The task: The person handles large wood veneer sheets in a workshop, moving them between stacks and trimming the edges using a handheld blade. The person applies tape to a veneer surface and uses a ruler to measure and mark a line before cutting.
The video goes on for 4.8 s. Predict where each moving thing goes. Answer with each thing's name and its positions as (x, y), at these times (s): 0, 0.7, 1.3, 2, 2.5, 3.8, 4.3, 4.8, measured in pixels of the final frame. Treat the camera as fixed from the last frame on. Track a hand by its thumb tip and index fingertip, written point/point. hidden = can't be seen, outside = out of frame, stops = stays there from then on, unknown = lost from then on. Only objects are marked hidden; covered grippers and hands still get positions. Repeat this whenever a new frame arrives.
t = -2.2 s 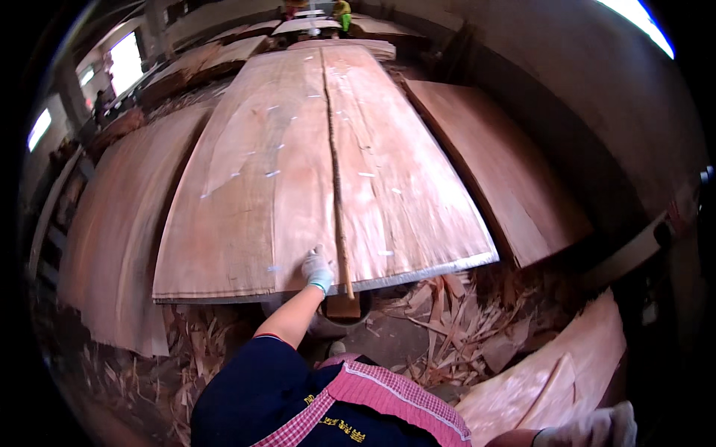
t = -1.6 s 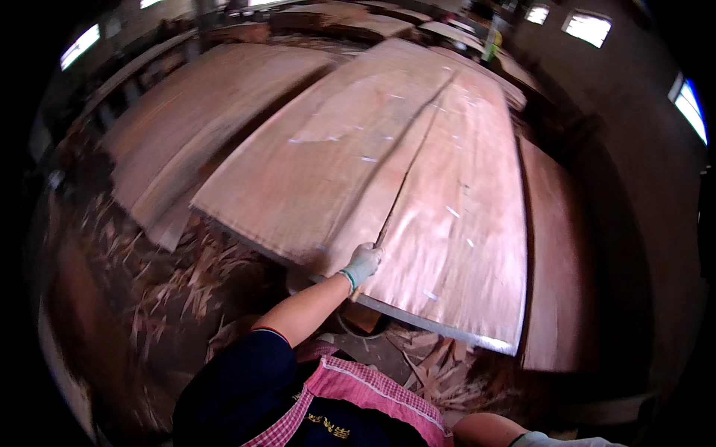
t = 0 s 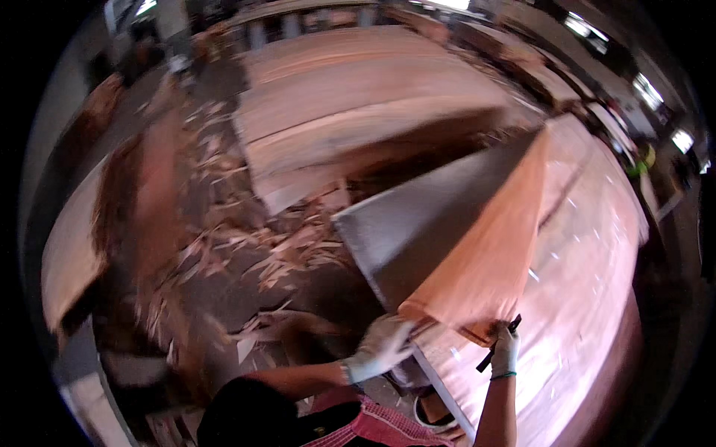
small black-handled knife: (497, 346) (478, 359) outside hidden hidden outside outside outside
large veneer sheet with taped patches: (537, 240) (572, 301) (588, 392) (618, 429) outside (580, 443) (569, 436) (555, 434)
torn pointed veneer scrap: hidden hidden (555, 398) (590, 436) outside (528, 444) (490, 445) (481, 433)
left hand: (413, 347)/(414, 320) (407, 344)/(396, 344) outside outside/(529, 444) outside/(528, 445) outside outside (502, 443)/(492, 443)
right hand: (500, 320)/(497, 321) (469, 362)/(468, 365) (567, 444)/(560, 444) unknown

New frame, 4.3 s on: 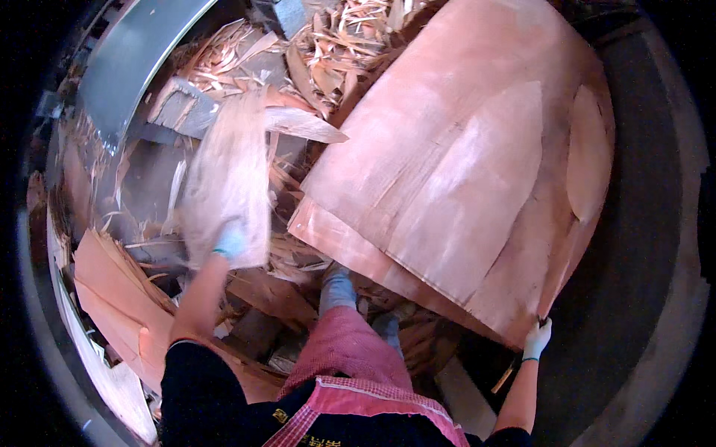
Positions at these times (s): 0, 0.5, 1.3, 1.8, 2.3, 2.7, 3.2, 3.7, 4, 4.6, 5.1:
long thin bamboo stick: (505, 378) hidden hidden hidden hidden hidden hidden hidden hidden (518, 371) (591, 288)
small black-handled knife: (543, 322) (530, 314) (512, 342) (513, 334) (527, 338) (523, 336) (510, 332) (496, 349) (492, 360) (522, 366) (548, 369)
large veneer sheet with taped patches: (475, 168) (421, 157) (471, 154) (475, 159) (446, 186) (445, 196) (452, 244) (467, 258) (489, 245) (517, 220) (511, 152)
torn pointed veneer scrap: (233, 173) (247, 169) stops
left hand: (241, 228)/(241, 229) (307, 188)/(295, 193) (275, 235)/(273, 229) (284, 222)/(281, 215) (307, 233)/(305, 232) (307, 241)/(307, 245) (302, 247)/(303, 250) (340, 271)/(333, 268) (426, 309)/(431, 293) (422, 308)/(425, 290) (421, 316)/(417, 305)
right hand: (536, 317)/(541, 314) (527, 318)/(532, 315) (512, 336)/(516, 336) (511, 331)/(518, 331) (524, 336)/(535, 337) (521, 337)/(529, 335) (508, 333)/(516, 334) (493, 347)/(503, 347) (486, 361)/(494, 359) (502, 392)/(508, 394) (544, 372)/(550, 373)

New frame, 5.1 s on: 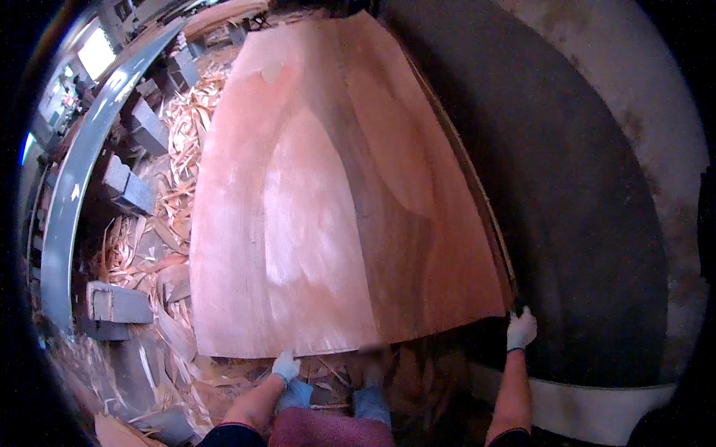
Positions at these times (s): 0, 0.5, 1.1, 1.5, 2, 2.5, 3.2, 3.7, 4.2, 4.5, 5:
long thin bamboo stick: (475, 184) (423, 125) (132, 255) (116, 272) (97, 265) (80, 262) (102, 298) (104, 334) (46, 304) stops
small black-handled knife: (518, 307) (473, 325) (205, 399) (160, 339) (117, 334) (90, 319) (102, 346) (103, 355) (62, 339) (69, 345) (53, 328)
left hand: (298, 360)/(292, 352) (267, 403)/(265, 395) (173, 389)/(185, 395) (141, 417)/(148, 422) (111, 403)/(114, 408) (86, 382)/(87, 383) (89, 398)/(90, 398) (85, 390)/(85, 388) unknown
right hand: (514, 314)/(527, 309) (468, 334)/(478, 327) (197, 399)/(199, 393) (143, 320)/(152, 323) (110, 334)/(117, 335) (82, 300)/(88, 302) (99, 346)/(104, 344) (100, 350)/(107, 355) (54, 322)/(60, 324) (61, 329)/(63, 330) (51, 327)/(54, 328)

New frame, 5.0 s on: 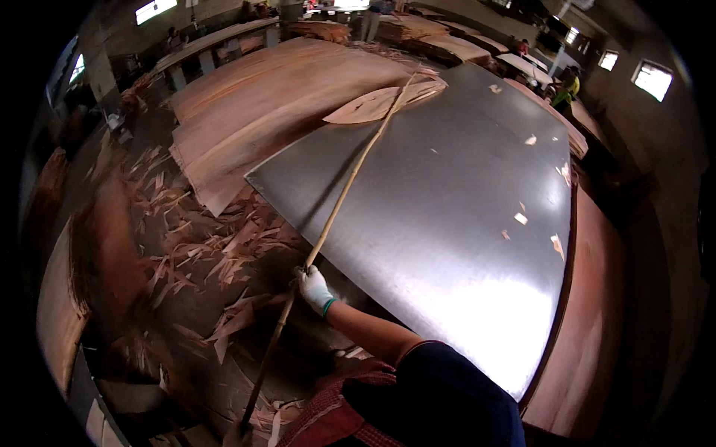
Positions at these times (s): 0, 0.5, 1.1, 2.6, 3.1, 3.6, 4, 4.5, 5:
long thin bamboo stick: (331, 221) (285, 189) (227, 153) (182, 155) (192, 128) (207, 156) (209, 150) (189, 156) (171, 161)
small black-handled knife: (299, 275) (257, 235) (209, 181) (166, 165) (183, 201) (199, 215) (192, 177) (182, 112) (177, 97)
large veneer sheet with holes: (285, 117) (285, 117) (285, 117) (285, 117) (285, 117) (232, 171) (220, 145) (218, 124) (212, 105)
long leaf-shaped veneer offcut: (378, 104) (308, 93) hidden hidden hidden hidden hidden hidden hidden
left hand: (247, 431)/(244, 424) (174, 350)/(179, 349) (134, 285)/(136, 286) (107, 221)/(107, 222) (161, 154)/(162, 156) (168, 176)/(168, 178) (166, 171)/(166, 173) (172, 168)/(174, 169) (169, 162)/(170, 163)
right hand: (294, 271)/(296, 274) (250, 230)/(250, 230) (204, 179)/(205, 183) (166, 160)/(168, 162) (189, 194)/(187, 196) (207, 211)/(207, 213) (192, 176)/(195, 175) (181, 113)/(183, 112) (178, 98)/(180, 97)

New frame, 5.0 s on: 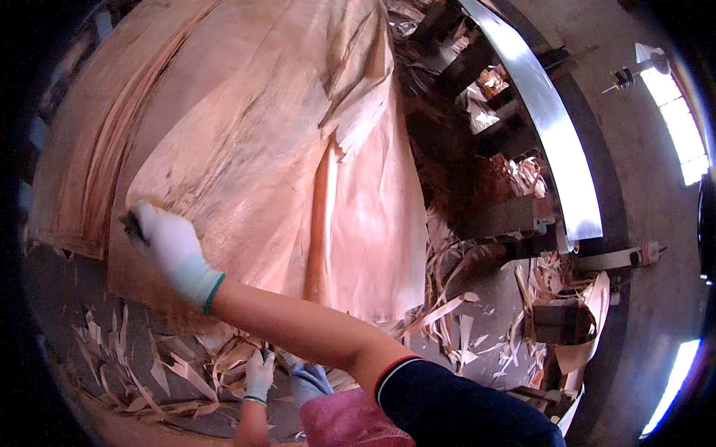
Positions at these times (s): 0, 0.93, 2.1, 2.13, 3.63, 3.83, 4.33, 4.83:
long thin bamboo stick: (266, 346) (312, 334) (252, 352) (255, 353) (567, 395) (595, 392) (624, 347) (631, 280)
small black-handled knife: (134, 228) (361, 230) (226, 204) (224, 205) (561, 367) (585, 367) (622, 322) (639, 241)
large veneer sheet with holes: (274, 151) (331, 185) (286, 167) (287, 166) (348, 185) (435, 183) (514, 157) (550, 140)
left hand: (270, 353)/(266, 350) (312, 370)/(306, 368) (258, 369)/(253, 369) (261, 372)/(256, 370) (269, 395)/(258, 381) (307, 391)/(300, 382) (377, 329)/(378, 319) (547, 227)/(542, 223)
right hand: (139, 229)/(145, 218) (351, 228)/(354, 235) (230, 206)/(233, 207) (228, 207)/(231, 208) (579, 323)/(570, 326) (605, 339)/(597, 337) (635, 296)/(632, 300) (634, 240)/(633, 244)

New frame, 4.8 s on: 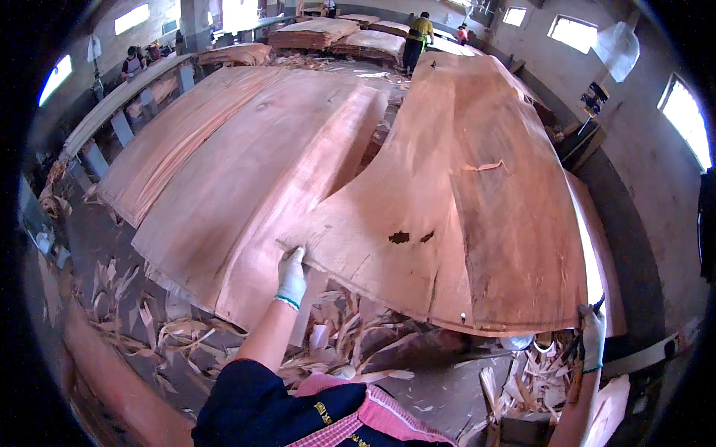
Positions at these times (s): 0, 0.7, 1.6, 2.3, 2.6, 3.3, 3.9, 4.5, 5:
long thin bamboo stick: (575, 380) hidden (576, 334) (572, 341) hidden hidden (562, 331) (580, 324) (602, 323)
small black-handled knife: (596, 306) (595, 302) (577, 307) (575, 308) (574, 310) hidden hidden (578, 336) (600, 390)
large veneer sheet with holes: (464, 196) (523, 235) (522, 213) (523, 219) (521, 223) (525, 215) (534, 214) (545, 218) (555, 227)
left hand: (301, 247)/(301, 244) (445, 298)/(445, 297) (428, 299)/(424, 298) (432, 293)/(429, 298) (428, 295)/(426, 301) (504, 299)/(496, 287) (501, 300)/(492, 287) stops
right hand: (584, 306)/(582, 313) (588, 300)/(588, 303) (575, 306)/(577, 306) (571, 309)/(573, 308) (570, 311)/(572, 310) (561, 334)/(564, 331) (562, 349)/(564, 348) (577, 337)/(580, 336) (599, 389)/(601, 387)

